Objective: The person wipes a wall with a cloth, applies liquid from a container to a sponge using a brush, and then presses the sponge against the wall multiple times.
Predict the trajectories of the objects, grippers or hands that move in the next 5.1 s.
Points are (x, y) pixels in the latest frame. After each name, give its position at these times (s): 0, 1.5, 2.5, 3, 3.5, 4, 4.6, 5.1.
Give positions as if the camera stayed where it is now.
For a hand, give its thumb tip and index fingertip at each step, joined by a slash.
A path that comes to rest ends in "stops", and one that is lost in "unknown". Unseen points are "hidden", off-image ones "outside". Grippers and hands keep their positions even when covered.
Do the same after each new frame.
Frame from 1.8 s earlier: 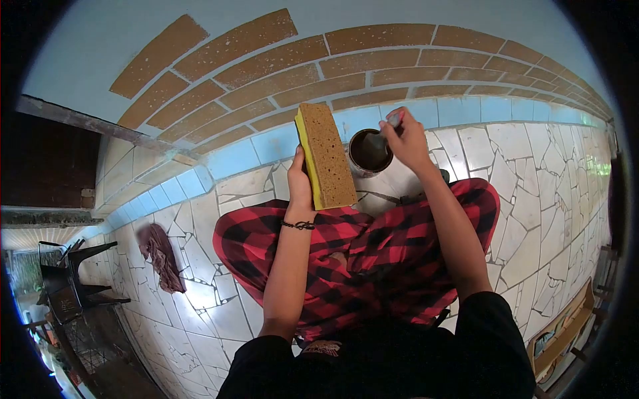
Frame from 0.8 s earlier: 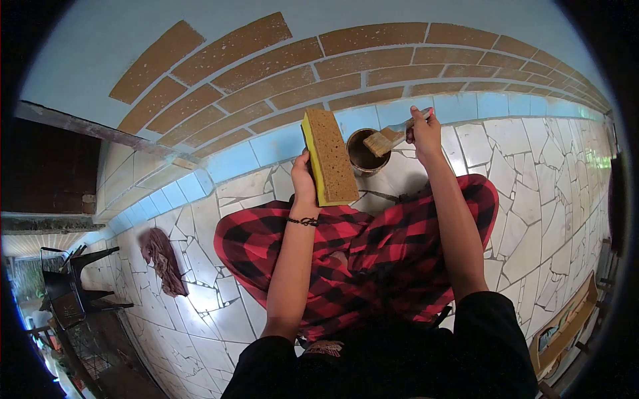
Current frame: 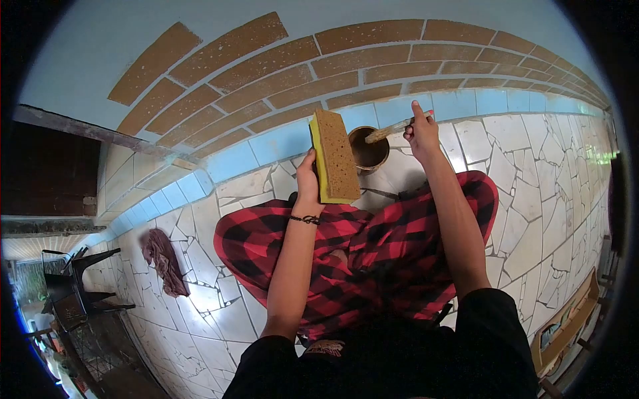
yellow sponge with black backing: (334, 158) (356, 164) (356, 174) (356, 176) (357, 175) (350, 167) (357, 179) (344, 173)
paintbrush: (392, 130) (380, 167) (386, 159) (391, 145) (396, 144) (371, 150) (409, 136) (362, 175)
left hand: (313, 149)/(326, 145) (337, 161)/(359, 160) (342, 169)/(365, 165) (336, 162)/(364, 165) (339, 164)/(361, 163) (330, 156)/(351, 153) (342, 159)/(360, 160) (327, 157)/(343, 150)
right hand: (415, 100)/(414, 114) (395, 122)/(395, 128) (403, 116)/(404, 121) (410, 107)/(412, 112) (414, 106)/(415, 111) (373, 172)/(383, 155) (425, 118)/(430, 113) (361, 206)/(369, 195)

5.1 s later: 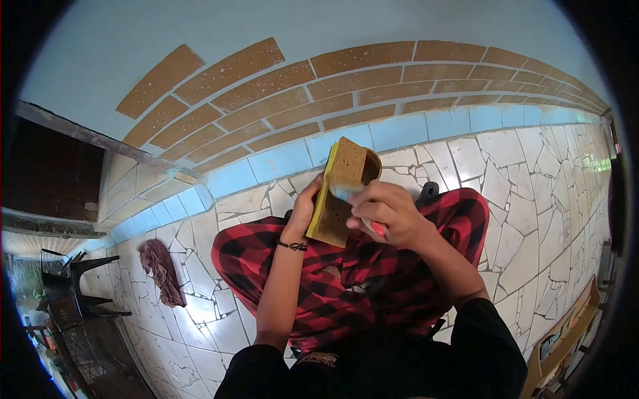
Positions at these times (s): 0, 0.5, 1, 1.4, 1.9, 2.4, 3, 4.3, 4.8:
yellow sponge with black backing: (336, 192) (349, 203) (345, 209) (348, 208) (328, 188) (337, 190) (338, 188) (310, 179) (288, 173)
paintbrush: (349, 195) (410, 138) (414, 149) (417, 145) (335, 219) (387, 159) (372, 207) (371, 214) (369, 154)
left hand: (321, 176)/(336, 169) (337, 182)/(350, 176) (335, 186)/(352, 183) (335, 186)/(349, 183) (307, 172)/(322, 165) (320, 173)/(334, 168) (320, 174)/(328, 165) (287, 167)/(301, 158) (264, 173)/(279, 160)
right hand: (349, 223)/(356, 213) (426, 119)/(430, 118) (438, 118)/(436, 121) (444, 119)/(442, 120) (345, 248)/(349, 235) (407, 153)/(410, 148) (391, 179)/(390, 173) (401, 198)/(400, 186) (402, 139)/(399, 141)

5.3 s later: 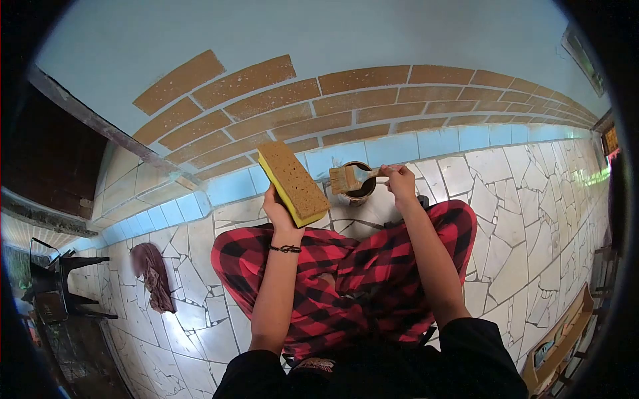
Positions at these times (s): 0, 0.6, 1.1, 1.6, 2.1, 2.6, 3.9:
yellow sponge with black backing: (293, 184) (357, 148) (370, 64) (346, 54) (341, 63) stops
paintbrush: (361, 176) (354, 180) (348, 184) stops
left hand: (271, 182)/(285, 171) (347, 156)/(333, 150) (375, 91)/(345, 84) (338, 98)/(296, 71) (336, 104)/(295, 77) stops
right hand: (384, 166)/(389, 166) (390, 209)/(393, 215) (412, 95)/(417, 71) (404, 76)/(395, 43) (391, 83)/(380, 54) (388, 82)/(378, 54) (384, 83)/(374, 54)

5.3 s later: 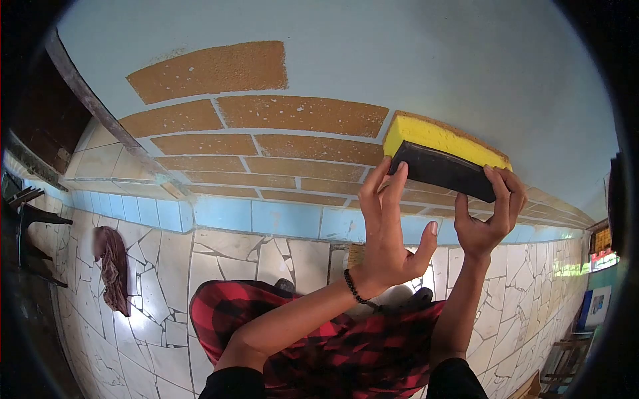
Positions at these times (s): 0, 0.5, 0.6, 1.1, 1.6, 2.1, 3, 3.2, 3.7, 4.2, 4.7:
yellow sponge with black backing: (445, 157) (446, 156) (447, 157) (447, 156) (454, 158) (462, 158) (468, 158) (467, 158) (465, 153) (463, 151) (467, 158)
left hand: (430, 222)/(400, 163) (431, 221)/(400, 163) (430, 221)/(401, 164) (427, 219)/(399, 162) (423, 217)/(402, 160) (425, 216)/(408, 162) (427, 224)/(439, 172) (424, 223)/(445, 172) (422, 217)/(444, 163) (428, 212)/(440, 155) (430, 220)/(462, 173)
right hand: (470, 195)/(485, 169) (470, 194)/(486, 169) (470, 194)/(486, 169) (472, 195)/(486, 169) (474, 195)/(486, 170) (476, 192)/(490, 169) (481, 192)/(495, 168) (481, 191)/(496, 169) (480, 187)/(495, 162) (477, 177)/(496, 151) (480, 192)/(500, 171)

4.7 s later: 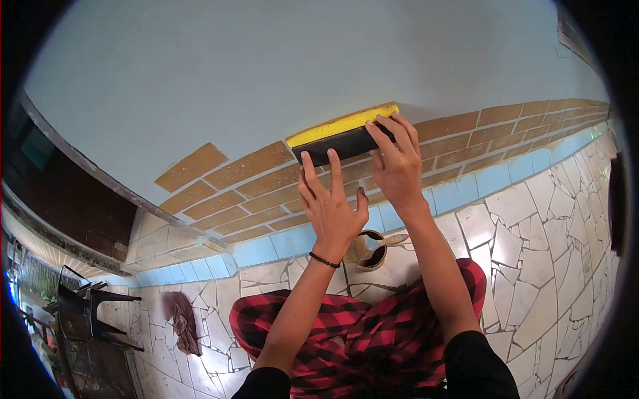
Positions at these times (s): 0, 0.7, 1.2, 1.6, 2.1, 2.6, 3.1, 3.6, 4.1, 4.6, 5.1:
yellow sponge with black backing: (341, 136) (340, 133) (339, 133) (340, 133) (341, 142) (345, 207) (250, 160) (289, 108) (252, 142) (276, 127) (251, 143)
left hand: (354, 192)/(335, 149) (356, 188)/(332, 144) (357, 187)/(331, 142) (357, 187)/(331, 142) (350, 203)/(332, 163) (343, 282)/(338, 273) (224, 205)/(198, 197) (231, 198)/(214, 187) (244, 196)/(219, 176) stops
right hand: (381, 150)/(371, 126) (378, 141)/(367, 120) (376, 138)/(366, 119) (377, 138)/(367, 118) (382, 153)/(371, 128) (383, 216)/(374, 195) (331, 162)/(292, 135) (330, 129)/(302, 106) (312, 143)/(284, 129) (315, 139)/(288, 124) (311, 142)/(282, 129)

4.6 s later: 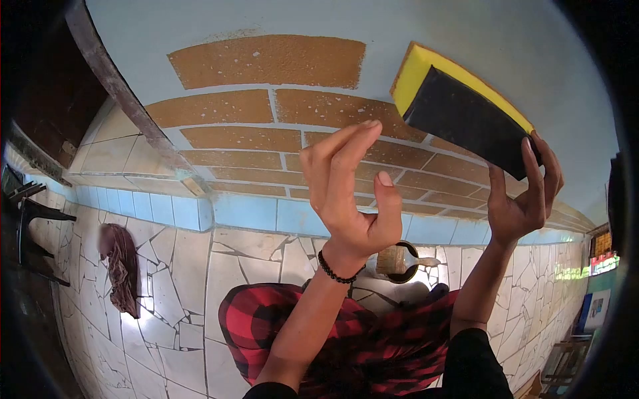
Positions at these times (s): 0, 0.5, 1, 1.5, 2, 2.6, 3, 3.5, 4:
yellow sponge with black backing: (464, 107) (455, 110) (447, 114) (448, 107) (450, 108) stops
left hand: (379, 177)/(375, 126) (388, 178)/(386, 121) (394, 175)/(380, 122) (390, 176)/(375, 123) (389, 177)/(376, 121) (386, 180)/(374, 122) (387, 182)/(375, 122) (385, 181)/(375, 122) (400, 178)/(382, 116)
right hand: (496, 159)/(522, 142) (489, 158)/(514, 140) (484, 155)/(506, 142) (483, 156)/(503, 138) (481, 156)/(500, 139) stops

